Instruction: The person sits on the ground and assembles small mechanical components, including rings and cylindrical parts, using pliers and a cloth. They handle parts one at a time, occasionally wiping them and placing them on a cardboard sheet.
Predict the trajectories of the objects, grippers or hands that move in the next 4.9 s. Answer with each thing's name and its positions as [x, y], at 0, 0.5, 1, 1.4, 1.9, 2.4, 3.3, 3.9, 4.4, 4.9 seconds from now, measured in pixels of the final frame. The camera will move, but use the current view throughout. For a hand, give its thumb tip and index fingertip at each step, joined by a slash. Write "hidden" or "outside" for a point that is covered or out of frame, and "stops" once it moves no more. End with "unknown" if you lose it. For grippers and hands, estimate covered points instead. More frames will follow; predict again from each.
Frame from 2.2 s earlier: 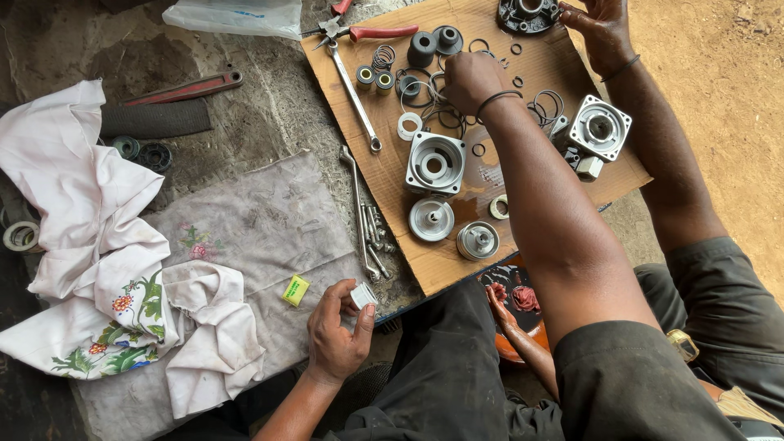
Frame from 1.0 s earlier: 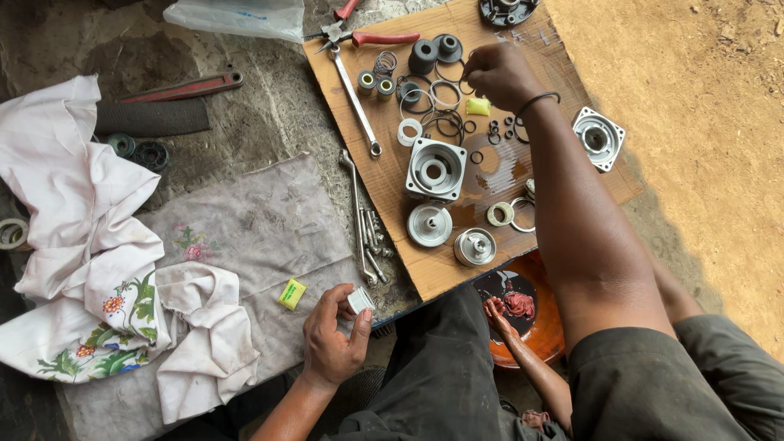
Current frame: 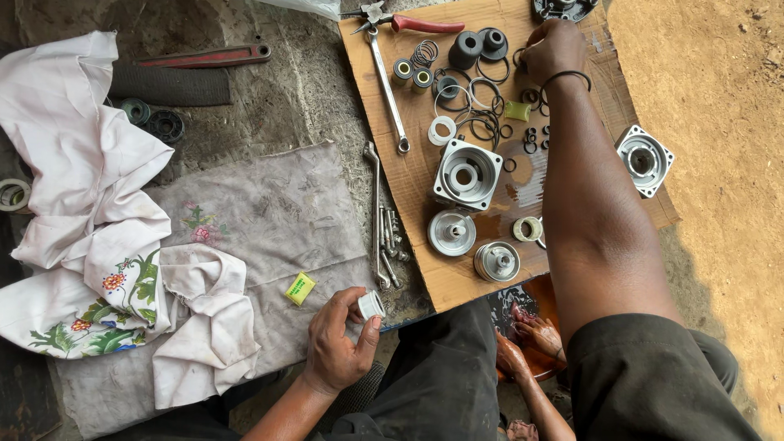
white flanged plastic sleeve: [370, 306] [372, 307] [369, 309] [355, 329] [315, 422] outside outside outside outside outside
thin black rubber O-ring: [522, 59] [534, 54] [551, 48] [379, 314] [321, 431] outside outside outside outside outside
left hand: [377, 316]/[363, 291] [379, 318]/[365, 291] [378, 318]/[363, 293] [363, 339]/[357, 311] [327, 427]/[326, 384] outside/[321, 432] outside outside outside outside
right hand: [526, 48]/[525, 42] [517, 46]/[521, 35] [556, 31]/[548, 32] [382, 315]/[378, 304] [331, 431]/[314, 407] outside outside outside outside outside

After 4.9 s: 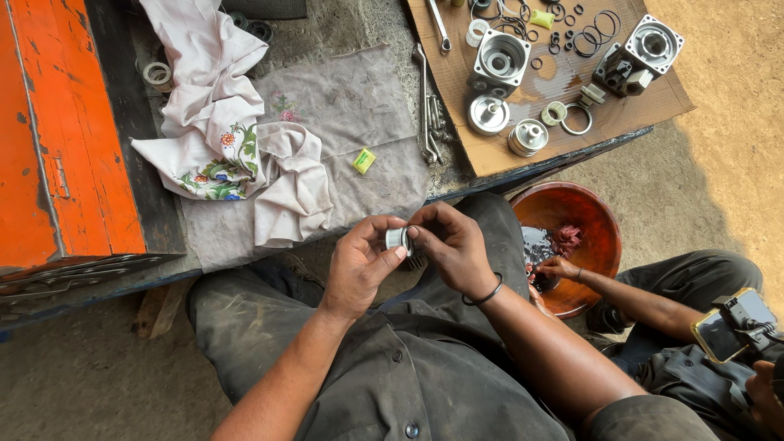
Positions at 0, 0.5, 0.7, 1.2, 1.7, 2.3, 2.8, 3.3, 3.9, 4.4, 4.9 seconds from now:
white flanged plastic sleeve: [396, 239] [396, 250] [395, 255] [389, 245] [389, 242] [390, 245] [399, 236] [401, 242] [401, 243] [401, 243] [387, 233]
thin black rubber O-ring: [404, 239] [404, 252] [405, 257] [398, 248] [395, 243] [392, 245] [408, 237] [411, 237] [407, 240] [411, 240] [394, 234]
left hand: [403, 251]/[403, 226] [399, 264]/[403, 230] [397, 266]/[406, 241] [391, 256]/[398, 233] [381, 250]/[392, 227] [373, 241]/[393, 224] [397, 251]/[393, 220] [407, 262]/[399, 231] [404, 259]/[407, 234] [412, 261]/[402, 229] [392, 240]/[385, 227]
right hand: [410, 231]/[413, 227] [410, 238]/[409, 237] [412, 242]/[410, 241] [403, 247]/[404, 236] [404, 252]/[401, 232] [410, 247]/[408, 237] [406, 260]/[405, 222] [415, 258]/[404, 222] [412, 234]/[401, 228] [414, 242]/[404, 232] [554, 121]/[560, 105]

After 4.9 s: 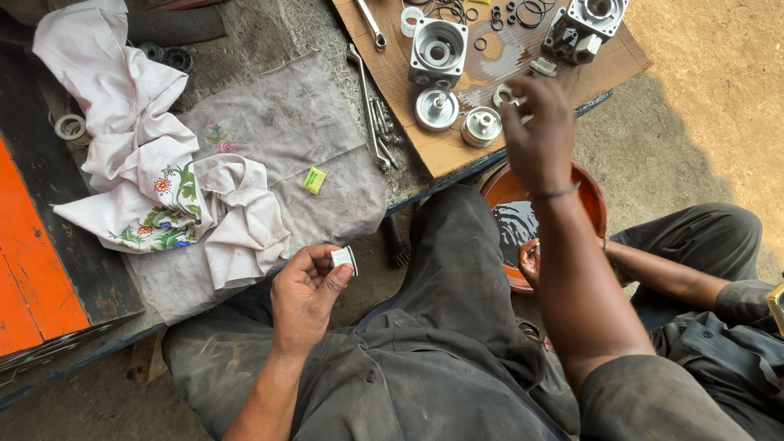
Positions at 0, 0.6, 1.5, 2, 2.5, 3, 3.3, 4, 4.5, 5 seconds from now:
white flanged plastic sleeve: [343, 260] [361, 241] [380, 247] [376, 250] [374, 251] [372, 255] [366, 259] stops
thin black rubber O-ring: [352, 260] [369, 242] [387, 250] [383, 251] [382, 253] [381, 253] [373, 256] stops
cream ribbed cylindrical sleeve: [505, 96] [510, 99] [478, 158] [473, 169] [472, 178] [428, 221] [413, 236] [411, 240] [414, 240] [410, 248]
left hand: [348, 267]/[342, 253] [365, 250]/[358, 239] [380, 258]/[373, 245] [379, 259]/[372, 249] [378, 260]/[370, 250] [383, 269]/[368, 250] [378, 272]/[363, 255] [371, 272]/[358, 259] stops
right hand: [501, 109]/[505, 91] [507, 105]/[516, 89] [508, 148]/[467, 136] [497, 151]/[466, 153] [492, 158]/[465, 167] [442, 199]/[417, 215] [424, 212]/[401, 229] [418, 216]/[399, 235] [420, 217]/[401, 236] [422, 230]/[399, 243]

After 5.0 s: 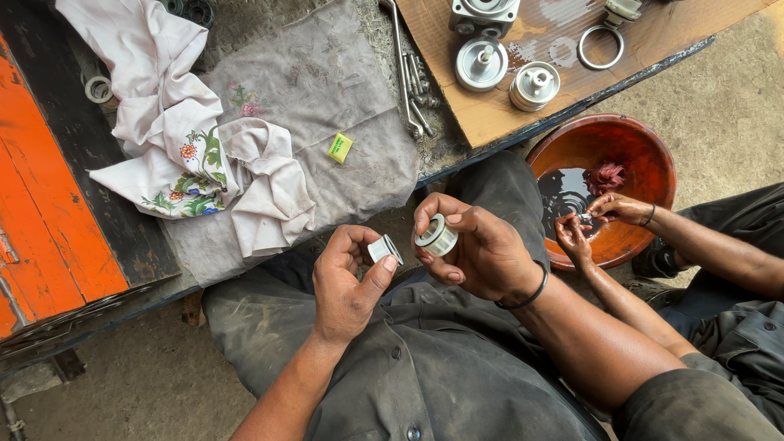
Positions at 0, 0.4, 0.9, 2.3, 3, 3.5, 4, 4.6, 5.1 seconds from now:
white flanged plastic sleeve: [383, 251] [383, 246] [343, 182] [329, 180] stops
thin black rubber O-ring: [392, 249] [391, 244] [348, 178] [333, 176] stops
cream ribbed cylindrical sleeve: [436, 235] [479, 190] [458, 188] [421, 227] [415, 226] [418, 221] [422, 228] [427, 236] [430, 239]
left hand: [391, 258]/[380, 243] [390, 253]/[380, 237] [355, 191]/[336, 163] [430, 238]/[428, 209] [421, 237]/[416, 211] [420, 234]/[412, 209] [421, 232]/[417, 211] [430, 250]/[425, 224] [435, 252]/[430, 227]
right hand: [451, 217]/[425, 229] [502, 175]/[473, 178] [481, 179]/[459, 179] [440, 222]/[429, 220] [430, 218]/[414, 219] [427, 222]/[411, 218] [433, 237]/[419, 208] [443, 252]/[426, 218] [447, 252]/[431, 223]

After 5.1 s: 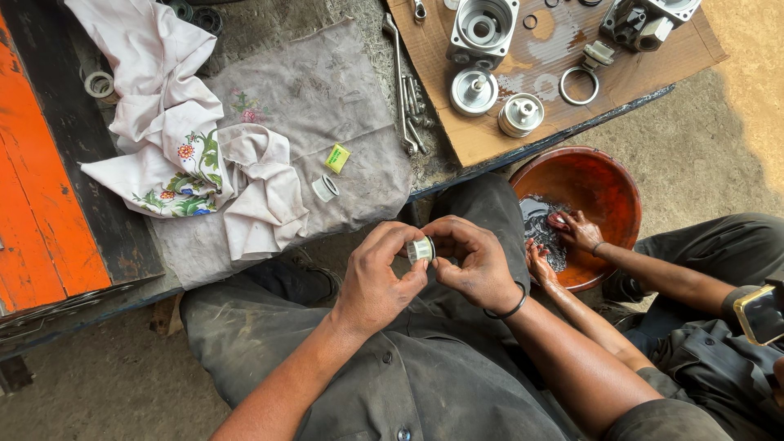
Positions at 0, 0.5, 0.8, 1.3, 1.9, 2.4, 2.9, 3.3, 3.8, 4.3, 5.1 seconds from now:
cream ribbed cylindrical sleeve: [420, 250] [431, 256] [427, 271] [417, 309] [423, 312] [415, 285] [415, 264] [413, 258] [423, 251] [408, 259] [400, 254]
left hand: [425, 262]/[421, 238] [439, 269]/[434, 238] [429, 278]/[432, 257] [409, 301]/[403, 296] [403, 301]/[404, 293] [394, 279]/[389, 274] [399, 267]/[392, 264] [401, 268]/[395, 266] [423, 262]/[407, 259] [408, 265]/[404, 252] [399, 267]/[389, 260]
right hand: [435, 264]/[421, 235] [450, 261]/[436, 235] [447, 278]/[423, 256] [439, 305]/[418, 297] [440, 309]/[413, 299] [420, 302]/[402, 278] [419, 265]/[419, 252] [420, 259]/[419, 245] [426, 251]/[426, 234] [414, 262]/[415, 246] [415, 263]/[418, 247]

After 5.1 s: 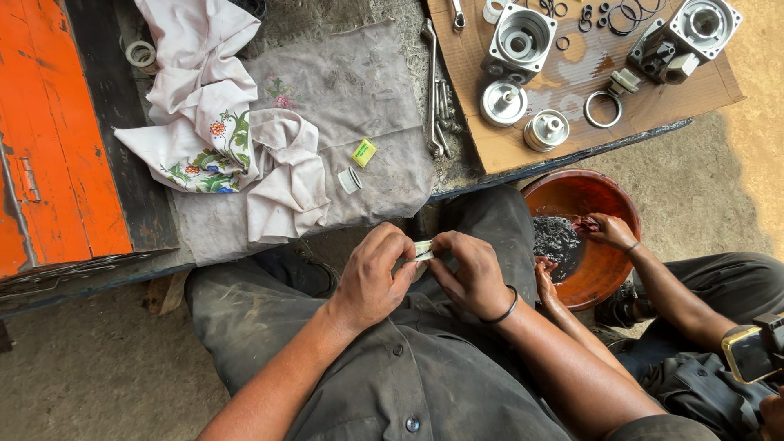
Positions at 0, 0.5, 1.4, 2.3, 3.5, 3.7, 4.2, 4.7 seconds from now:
cream ribbed cylindrical sleeve: [421, 250] [422, 248] [415, 250] [575, 119] stops
small plain white rag: [285, 175] [285, 175] [285, 175] [285, 175] [232, 218] [194, 212] [268, 207] [280, 159]
left hand: [415, 263]/[408, 255] [416, 261]/[403, 255] [403, 252]/[408, 232] [274, 195]/[250, 166] [222, 206]/[232, 209] [160, 187]/[168, 208] [282, 226]/[258, 194] [238, 153]/[236, 140]
right hand: [430, 262]/[436, 246] [427, 265]/[444, 253] [412, 270]/[415, 237] [587, 136]/[615, 111] [217, 236]/[224, 202] [210, 294]/[202, 246] [279, 193]/[271, 191] [396, 162]/[389, 144]

